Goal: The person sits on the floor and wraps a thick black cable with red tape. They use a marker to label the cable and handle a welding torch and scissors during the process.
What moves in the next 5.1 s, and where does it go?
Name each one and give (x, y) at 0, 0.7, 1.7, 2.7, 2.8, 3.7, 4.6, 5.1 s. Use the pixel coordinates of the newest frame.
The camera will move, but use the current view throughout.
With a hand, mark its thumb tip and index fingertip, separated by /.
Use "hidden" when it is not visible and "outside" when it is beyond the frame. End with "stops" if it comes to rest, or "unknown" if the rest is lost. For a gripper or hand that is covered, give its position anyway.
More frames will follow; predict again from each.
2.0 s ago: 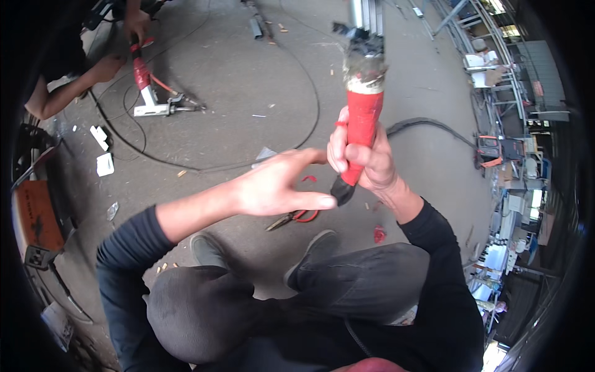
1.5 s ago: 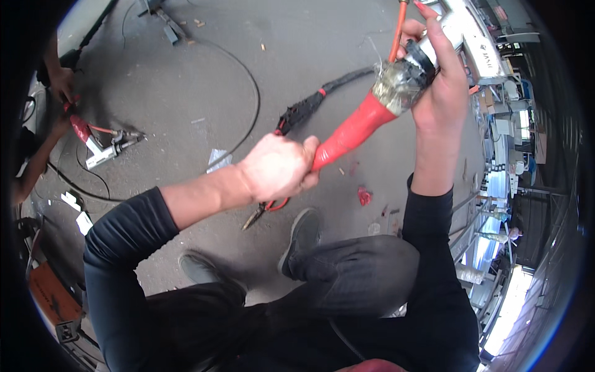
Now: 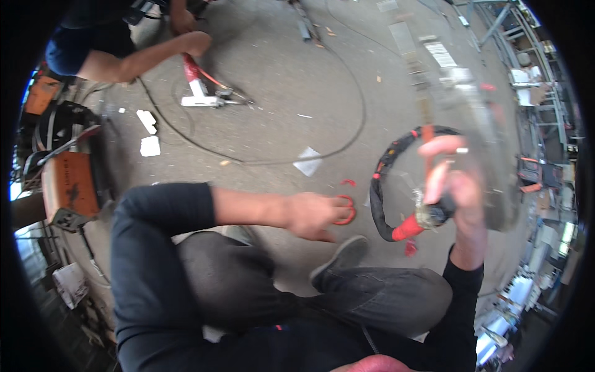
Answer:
silver welding torch with red-taped handle: (433, 210) (442, 195) (437, 179) (317, 240) (327, 230) (350, 191) (345, 195) (341, 205)
thick black sleeved cable: (379, 172) (445, 135) (484, 219) (387, 219) (386, 218) (390, 218) (412, 185) (409, 189)
left hand: (329, 240)/(347, 215) (294, 229)/(297, 217) (297, 225)/(300, 212) (273, 185)/(291, 187) (273, 185)/(291, 181) (276, 161)/(286, 133) (295, 180)/(300, 154) (301, 191)/(299, 164)
right hand: (445, 172)/(442, 112) (388, 186)/(397, 189) (393, 181)/(397, 181) (315, 248)/(306, 206) (321, 245)/(315, 194) (379, 149)/(337, 167) (374, 149)/(331, 177) (364, 161)/(330, 195)

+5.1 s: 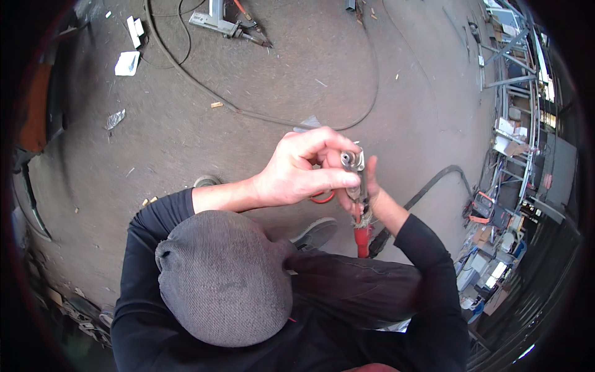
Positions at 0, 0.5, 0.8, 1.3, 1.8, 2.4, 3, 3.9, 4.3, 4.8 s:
silver welding torch with red-taped handle: (360, 197) (324, 177) (303, 191) (288, 188) (239, 162) (260, 184) (264, 179) (278, 173) (240, 167) (233, 163)
thick black sleeved cable: (416, 198) (377, 231) (377, 230) (388, 227) (393, 210) (395, 218) (397, 220) (394, 229) (364, 218) (349, 210)
red-handled scissors: (318, 196) (318, 196) (318, 196) (318, 196) (318, 196) (318, 196) (318, 196) (318, 196) (303, 192) (375, 186)
left hand: (345, 179)/(351, 148) (338, 202)/(339, 184) (314, 213)/(317, 201) (296, 207)/(301, 179) (238, 190)/(253, 146) (252, 220)/(265, 177) (247, 210)/(266, 167) (314, 234)/(303, 213) (287, 223)/(278, 205) (294, 213)/(267, 201)
right hand: (380, 156)/(333, 178) (316, 164)/(332, 115) (349, 163)/(355, 166) (391, 200)/(392, 192) (312, 230)/(304, 198) (318, 230)/(298, 226) (318, 213)/(299, 226) (334, 191)/(325, 180) (312, 194)/(309, 187) (369, 209)/(362, 185)

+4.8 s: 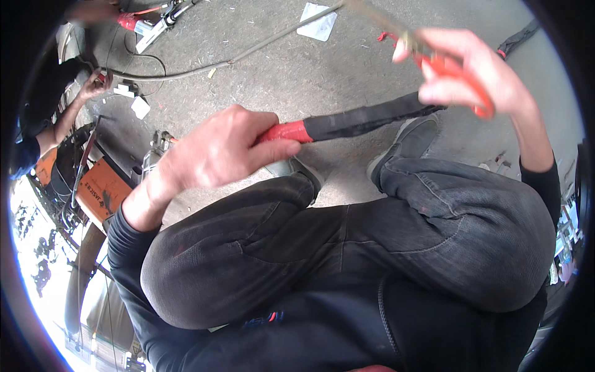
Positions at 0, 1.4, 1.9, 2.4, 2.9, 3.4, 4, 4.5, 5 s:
silver welding torch with red-taped handle: (172, 156) (202, 186) (199, 184) (210, 186) (217, 193) (220, 200) (220, 196) (216, 180) (199, 168)
thick black sleeved cable: (400, 108) (377, 104) (394, 95) (476, 79) (470, 96) (466, 99) (467, 94) (448, 105) (423, 119)
red-handled scissors: (420, 52) (381, 132) (396, 145) (392, 28) stops
left hand: (293, 151)/(263, 149) (295, 122)/(266, 167) (290, 124)/(264, 168) (311, 130)/(278, 170) (318, 142)/(290, 178) (329, 151)/(303, 178) (325, 160)/(306, 175) (326, 154)/(300, 155) (325, 159)/(297, 157)
right hand: (433, 98)/(400, 59) (398, 154)/(379, 118) (401, 158)/(392, 123) (372, 125)/(349, 99) (345, 152)/(339, 148) (332, 144)/(343, 134) (341, 159)/(335, 150) (322, 116)/(332, 114) (339, 64)/(324, 63)

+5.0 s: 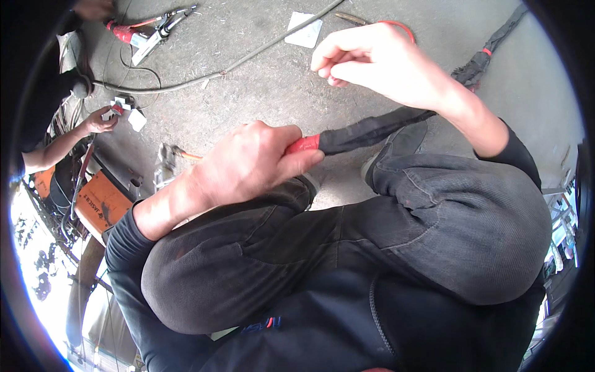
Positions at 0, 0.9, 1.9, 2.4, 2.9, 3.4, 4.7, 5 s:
silver welding torch with red-taped handle: (195, 172) (209, 188) (206, 183) (204, 182) (203, 177) (202, 163) (200, 165) (207, 172)
thick black sleeved cable: (409, 113) (430, 84) (424, 62) (425, 59) (421, 51) (429, 38) (434, 43) (429, 41)
left hand: (316, 159)/(289, 159) (304, 99)/(286, 141) (282, 70)/(274, 121) (282, 69)/(273, 120) (278, 61)/(271, 112) (276, 37)/(269, 89) (294, 59)/(274, 88) (295, 65)/(275, 95)
right hand: (324, 66)/(310, 66) (328, 124)/(328, 112) (314, 91)/(316, 80) (318, 91)/(319, 84) (322, 85)/(320, 77) (311, 50)/(317, 44) (318, 80)/(319, 69) (311, 75)/(318, 65)

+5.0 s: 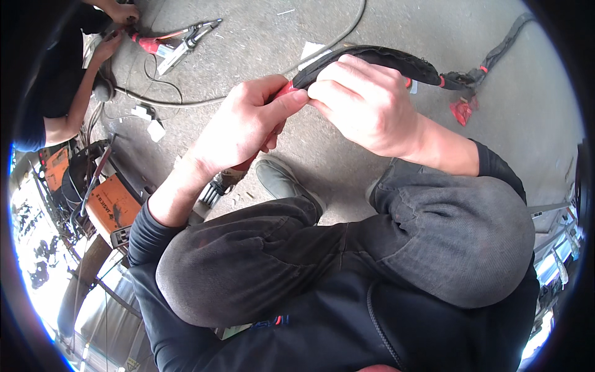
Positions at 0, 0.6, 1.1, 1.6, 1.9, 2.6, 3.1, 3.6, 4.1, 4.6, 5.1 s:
silver welding torch with red-taped handle: (226, 178) (223, 185) (228, 182) (208, 195) (178, 157) (235, 127) (252, 91) (331, 21) (318, 10) (174, 112) (134, 116)
thick black sleeved cable: (416, 68) (407, 36) (407, 16) (420, 39) (418, 82) (424, 139) (426, 168) (440, 137) (332, 143) (365, 100) (375, 82)
left hand: (304, 92)/(287, 117) (274, 76)/(275, 107) (261, 70)/(273, 95) (302, 117)/(292, 112) (307, 148)/(275, 121) (327, 140)/(319, 134) (379, 137)/(376, 124) (312, 148)/(309, 121) (380, 97)/(377, 63) (222, 92)/(208, 86) (180, 100)/(177, 86)
right hand: (318, 101)/(323, 92) (353, 157)/(340, 148) (288, 82)/(291, 104) (314, 120)/(294, 114) (344, 154)/(342, 152) (237, 112)/(238, 98) (231, 118)/(206, 85) (303, 40)/outside (328, 38)/outside (383, 115)/(382, 94) (378, 108)/(367, 86)

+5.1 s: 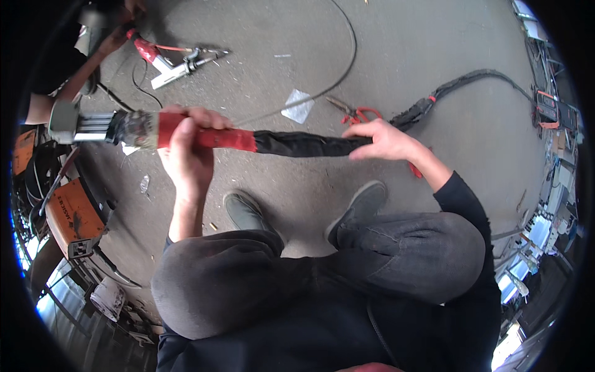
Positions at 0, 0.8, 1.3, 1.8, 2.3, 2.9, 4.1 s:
silver welding torch with red-taped handle: (138, 129) (146, 151) (147, 152) (150, 152) (169, 125) (415, 156) (369, 62)
thick black sleeved cable: (358, 142) (352, 144) (357, 138) (350, 150) (369, 181) (388, 225) (366, 174)
left hand: (189, 126)/(187, 111) (172, 152)/(172, 134) (167, 148)/(171, 139) (175, 148)/(179, 137) (255, 139)/(252, 116) (319, 186)/(307, 173) (370, 165)/(371, 140)
right hand: (351, 160)/(344, 140) (360, 125)/(360, 128) (360, 143)/(361, 126) (358, 156)/(359, 149) (181, 170)/(192, 101) (288, 106)/(313, 86) outside

